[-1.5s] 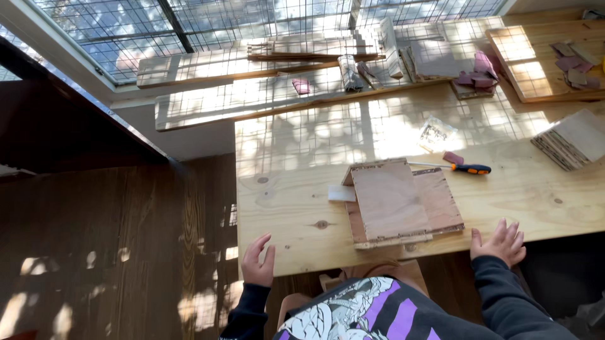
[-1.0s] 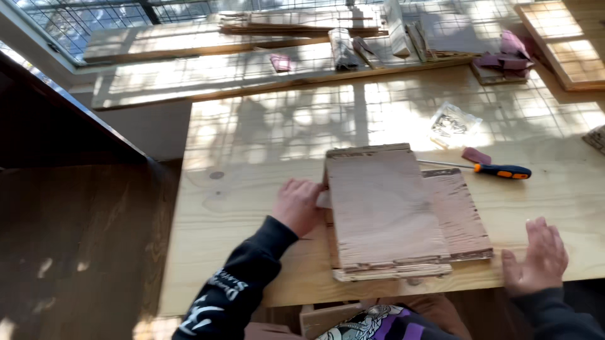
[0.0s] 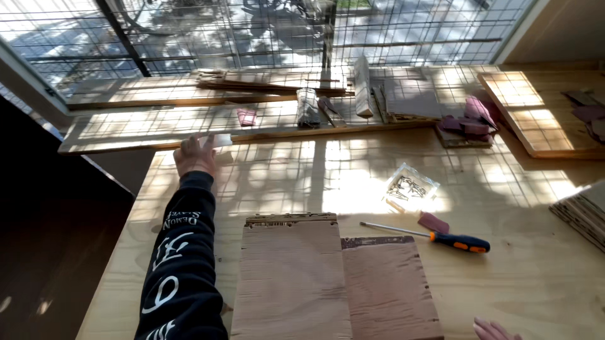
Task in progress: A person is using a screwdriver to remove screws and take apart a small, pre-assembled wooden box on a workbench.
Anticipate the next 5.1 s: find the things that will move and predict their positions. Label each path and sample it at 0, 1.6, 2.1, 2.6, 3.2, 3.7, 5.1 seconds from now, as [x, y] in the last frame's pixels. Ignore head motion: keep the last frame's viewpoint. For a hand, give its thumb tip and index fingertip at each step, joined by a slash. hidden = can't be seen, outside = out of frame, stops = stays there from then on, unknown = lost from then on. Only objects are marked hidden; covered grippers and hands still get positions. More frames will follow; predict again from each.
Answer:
square plywood panel: [389, 289] [411, 167] [287, 168] [287, 176] stops
plywood box: [291, 280] hidden hidden hidden [295, 278] [292, 283] [294, 323]
black and orange screwdriver: [434, 237] [434, 237] [434, 237] [434, 237] [432, 237] [466, 248] [467, 285]
right hand: outside/[483, 318] [448, 189]/[446, 187] [315, 167]/[316, 171] [346, 195]/[350, 186] [456, 251]/[462, 232] [478, 262]/[486, 245] [527, 282]/[508, 287]

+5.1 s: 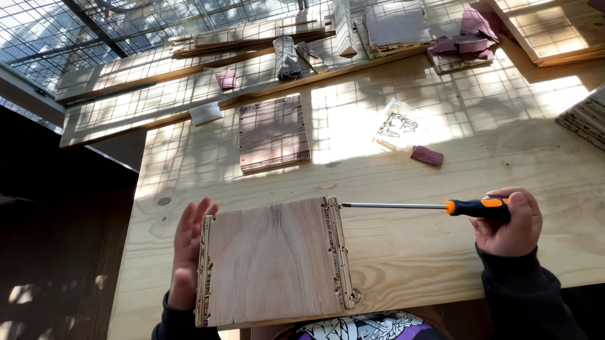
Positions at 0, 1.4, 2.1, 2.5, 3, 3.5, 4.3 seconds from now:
plywood box: [274, 263] [271, 264] [291, 262] stops
black and orange screwdriver: [447, 207] [433, 181] [439, 178] [446, 181] [443, 181] [454, 180] [448, 181]
small metal screw: [340, 205] [340, 206] [356, 207] stops
left hand: [166, 288]/[184, 209] [195, 256]/[212, 209] [215, 260]/[228, 214] stops
right hand: [511, 195]/[493, 203] [528, 161]/[504, 168] [533, 159]/[498, 165] [532, 176]/[516, 168] [530, 174]/[509, 167] [552, 171]/[523, 168] [553, 168]/[514, 169]

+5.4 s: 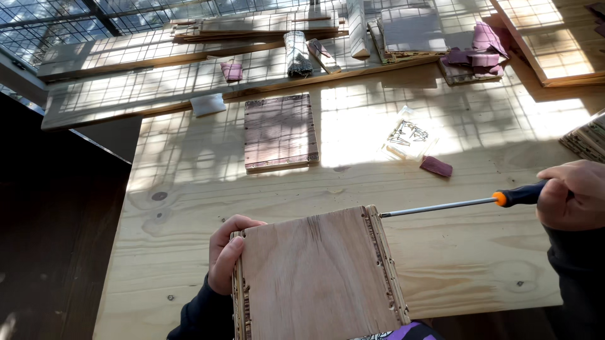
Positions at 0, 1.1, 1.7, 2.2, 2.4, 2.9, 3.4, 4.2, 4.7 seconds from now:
black and orange screwdriver: [496, 199] [492, 196] [486, 210] [486, 212] [506, 211] [501, 230] [504, 227] [502, 229] [513, 225]
small metal screw: [380, 215] [380, 217] [374, 215] [373, 219] [380, 226] [379, 228] [382, 229] stops
left hand: [242, 241]/[261, 231] [241, 236]/[259, 226] [312, 239]/[274, 244] [313, 240]/[278, 243] [316, 245]/[289, 245] [317, 242]/[283, 242] [317, 245]/[284, 244] [315, 245]/[302, 236] [314, 247]/[302, 236]
right hand: [540, 166]/[541, 187] [595, 132]/[542, 156] [508, 190]/[540, 227] [508, 191]/[530, 228] [555, 205]/[559, 203] [566, 209]/[538, 227] [595, 209]/[557, 202] [570, 218]/[549, 210] [603, 229]/[568, 202]

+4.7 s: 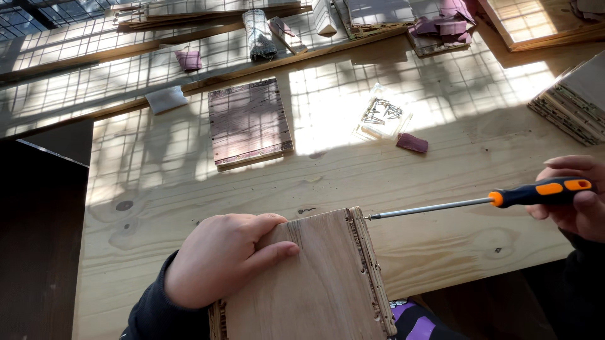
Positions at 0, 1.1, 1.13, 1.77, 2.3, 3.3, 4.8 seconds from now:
black and orange screwdriver: [493, 198] [483, 198] [485, 198] [481, 182] [481, 196] [481, 202] [486, 252]
right hand: [580, 195]/[544, 171] [575, 176]/[528, 173] [570, 182]/[537, 168] [551, 158]/[483, 153] [584, 172]/[539, 168] [558, 194]/[527, 175] [553, 221]/[526, 229]

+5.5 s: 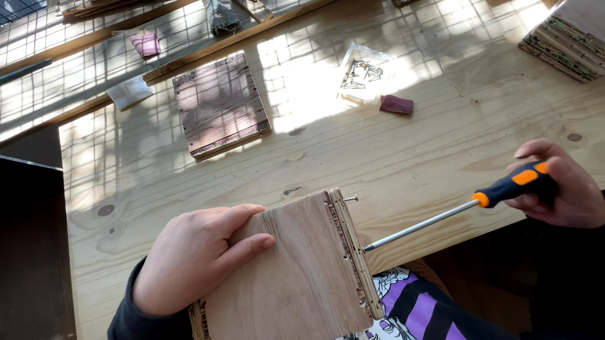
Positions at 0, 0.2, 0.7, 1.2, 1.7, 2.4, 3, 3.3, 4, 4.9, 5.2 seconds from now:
black and orange screwdriver: [476, 201] [477, 195] [486, 191] [479, 188] [478, 192] [486, 197] [519, 247] [518, 260] [524, 256] [528, 254] [526, 250]
small metal screw: [364, 249] [366, 249] [363, 234] [365, 240] stops
left hand: [269, 237]/[265, 222] [272, 239]/[266, 221] [272, 232]/[237, 242] [270, 235]/[244, 238] [270, 234]/[244, 237] [269, 235]/[251, 230] [268, 234]/[259, 220] [267, 233]/[260, 218] stops
right hand: [549, 155]/[514, 161] [566, 169]/[525, 152] [581, 167]/[539, 156] [561, 152]/[520, 146] [573, 157]/[526, 152] [587, 161]/[525, 155] [568, 232]/[570, 218] outside/[571, 233] [545, 251]/[581, 239] [585, 227]/[589, 224] unknown

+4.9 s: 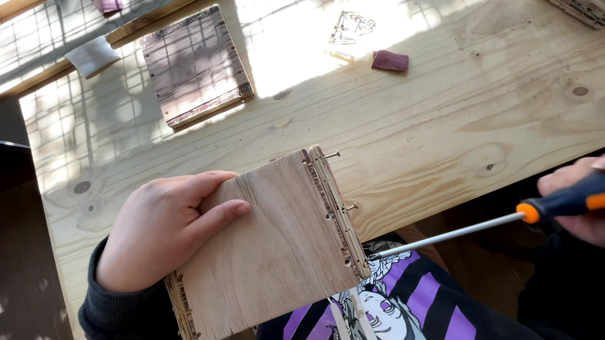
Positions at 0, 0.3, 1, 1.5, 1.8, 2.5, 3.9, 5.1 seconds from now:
black and orange screwdriver: [523, 214] [522, 210] [519, 198] [398, 126] [375, 119] stops
left hand: [243, 204]/[240, 187] [242, 203]/[240, 184] [246, 205]/[242, 188] [245, 205]/[241, 189] [248, 204]/[233, 202] [249, 203]/[236, 193] [249, 202]/[234, 196] [248, 204]/[234, 199]

